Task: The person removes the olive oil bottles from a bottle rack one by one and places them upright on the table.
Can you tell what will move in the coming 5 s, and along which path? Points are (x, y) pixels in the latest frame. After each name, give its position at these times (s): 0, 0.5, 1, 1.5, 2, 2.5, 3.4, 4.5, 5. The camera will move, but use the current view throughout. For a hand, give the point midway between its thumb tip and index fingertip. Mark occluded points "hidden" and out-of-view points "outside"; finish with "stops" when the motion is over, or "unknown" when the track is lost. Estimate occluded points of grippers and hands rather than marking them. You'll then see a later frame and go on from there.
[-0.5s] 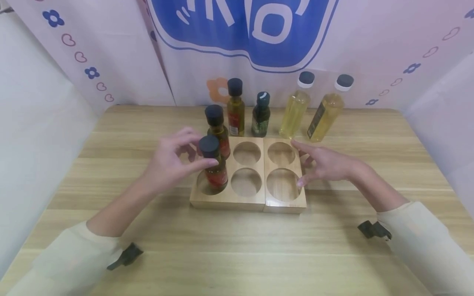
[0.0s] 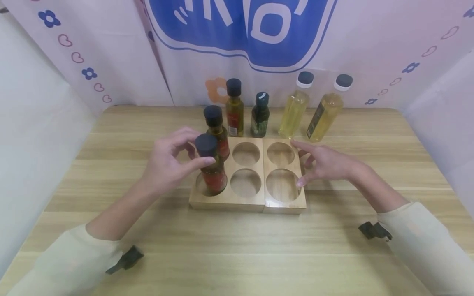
red-label olive oil bottle with black cap: (213, 166) (205, 162) (201, 156) (198, 151) (173, 122) (167, 115) (159, 113) stops
left hand: (204, 155) (194, 144) (189, 130) (184, 123) (163, 94) (155, 90) (147, 90) (175, 99) (208, 121)

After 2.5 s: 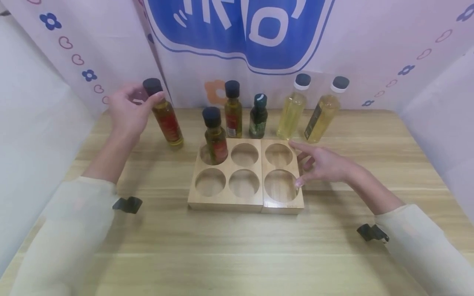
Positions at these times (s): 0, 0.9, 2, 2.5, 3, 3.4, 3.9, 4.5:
red-label olive oil bottle with black cap: (216, 137) (216, 137) (216, 137) (216, 137) (217, 136) (216, 136) (212, 132) (203, 119)
left hand: (155, 91) (146, 91) (174, 101) (207, 122) (209, 124) (208, 124) (205, 114) (194, 94)

